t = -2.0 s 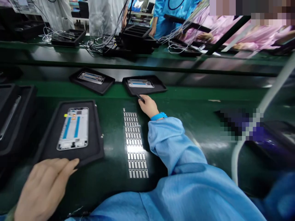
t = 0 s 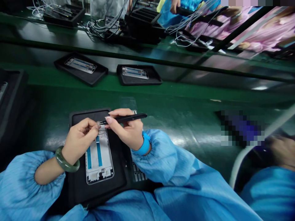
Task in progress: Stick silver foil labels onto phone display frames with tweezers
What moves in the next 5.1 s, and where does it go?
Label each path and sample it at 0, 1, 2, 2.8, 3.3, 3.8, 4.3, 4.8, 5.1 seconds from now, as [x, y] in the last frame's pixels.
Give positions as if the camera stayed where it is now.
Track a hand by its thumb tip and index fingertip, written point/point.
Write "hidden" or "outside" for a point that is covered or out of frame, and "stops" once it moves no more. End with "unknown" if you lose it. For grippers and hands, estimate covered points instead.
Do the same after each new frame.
black tweezers: [124, 118] [104, 114] [103, 116] [106, 119] [106, 111] [101, 115] [100, 117] [100, 121] [102, 118]
small silver foil label: [99, 124] [91, 128] [91, 128] [91, 127] stops
left hand: [99, 126]/[97, 131] [88, 140]/[89, 131] [89, 140]/[89, 131] [88, 139]/[89, 132] [89, 139]/[93, 128] stops
right hand: [106, 121]/[108, 116] [93, 116]/[96, 117] [93, 117]/[95, 118] [94, 120]/[95, 120] [95, 113]/[96, 112] [92, 118]/[92, 116] [91, 119]/[91, 118] [91, 121]/[90, 120] [93, 119]/[92, 118]

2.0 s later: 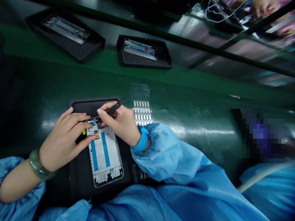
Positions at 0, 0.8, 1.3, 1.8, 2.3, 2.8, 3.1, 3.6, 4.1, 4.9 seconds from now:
black tweezers: [111, 109] [117, 115] [116, 104] [109, 109] [108, 111] [108, 116] [111, 113] [109, 113] [108, 111] [116, 106]
right hand: [99, 111]/[101, 112] [100, 115]/[101, 115] [101, 106]/[103, 104] [97, 112]/[97, 110] [97, 113]/[96, 111] [96, 116]/[95, 115] [99, 113]/[97, 112] [98, 113]/[97, 113] [95, 113]/[95, 112] [101, 109]/[100, 108]

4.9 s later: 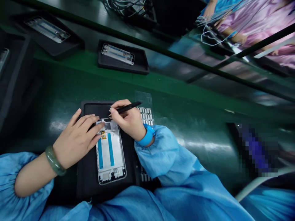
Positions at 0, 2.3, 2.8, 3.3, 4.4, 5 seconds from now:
black foam tray with phone frame: [7, 66] hidden [104, 149] [108, 153] stops
black tweezers: [124, 109] [151, 111] [156, 117] [152, 121] [173, 126] [176, 127]
clear sheet of silver foil labels: [146, 120] [145, 122] [146, 138] [147, 151] [154, 160] [150, 159]
right hand: [110, 111]/[110, 110] [143, 116]/[145, 105] [150, 119]/[149, 106] [146, 125]/[146, 112] [160, 123]/[157, 125] [162, 124]/[158, 125]

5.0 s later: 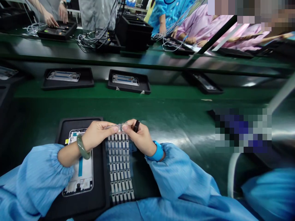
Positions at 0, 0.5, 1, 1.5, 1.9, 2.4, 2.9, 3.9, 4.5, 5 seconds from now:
black tweezers: [136, 126] [137, 128] [136, 127] [136, 130] [132, 139] [129, 140] [158, 115] [141, 115] [135, 114] [131, 113]
clear sheet of silver foil labels: [120, 163] [120, 165] [121, 164] [127, 164] [126, 168] [127, 169] [125, 158] [123, 158] [123, 158] [106, 127]
small silver foil label: hidden hidden hidden hidden hidden hidden hidden [122, 123] [123, 123] [111, 118]
left hand: [120, 128]/[120, 128] [121, 129]/[120, 132] [120, 128]/[120, 127] [117, 124]/[121, 133] [122, 133]/[116, 138] [123, 137]/[118, 136] [115, 125]/[112, 110] [115, 129]/[117, 124] [115, 129]/[119, 123] [110, 120]/[110, 122]
right hand: [123, 126]/[125, 128] [123, 128]/[124, 129] [122, 128]/[122, 129] [123, 132]/[122, 132] [119, 141]/[117, 139] [119, 142]/[116, 139] [150, 111]/[143, 110] [133, 111]/[136, 114] [128, 109]/[130, 113] [122, 107]/[122, 112]

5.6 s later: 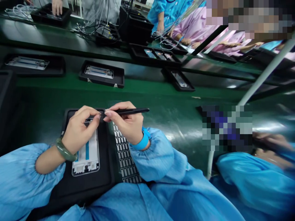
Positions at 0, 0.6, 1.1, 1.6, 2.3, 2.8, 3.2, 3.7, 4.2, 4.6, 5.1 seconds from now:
black tweezers: [126, 112] [103, 109] [95, 111] [94, 113] [94, 113] [93, 114] [97, 108] [94, 111] [92, 115] [90, 115] [90, 117]
small silver foil label: [100, 115] [88, 118] [81, 125] [81, 127] [81, 127] [82, 127] [83, 127] [83, 127] [81, 125] stops
left hand: [98, 116]/[101, 117] [84, 140]/[81, 127] [82, 141]/[77, 130] [81, 141]/[78, 132] [81, 141]/[78, 131] [80, 140]/[82, 128] [81, 139]/[82, 129] [81, 139]/[82, 127] stops
right hand: [107, 112]/[110, 111] [93, 111]/[98, 108] [81, 116]/[91, 113] [81, 119]/[89, 116] [81, 119]/[88, 117] [81, 120]/[86, 118] [84, 111]/[91, 110] [84, 114]/[87, 113] [81, 118]/[84, 117] stops

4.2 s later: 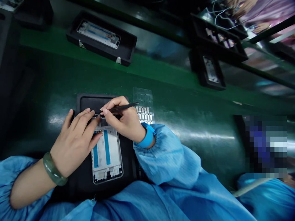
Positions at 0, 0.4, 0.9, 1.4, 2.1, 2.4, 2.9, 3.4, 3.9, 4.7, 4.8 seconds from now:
black tweezers: [119, 109] [117, 109] [116, 111] [115, 113] [120, 113] [117, 121] [114, 118] [107, 104] [121, 104] [114, 109] [117, 106]
right hand: [104, 112]/[107, 110] [103, 112]/[106, 110] [103, 112]/[105, 112] [102, 113]/[103, 113] [104, 115]/[106, 111] [100, 120]/[103, 117] [98, 117]/[100, 115] [94, 108]/[98, 107] [103, 107]/[109, 107] [100, 109]/[103, 109] [100, 108]/[104, 108]

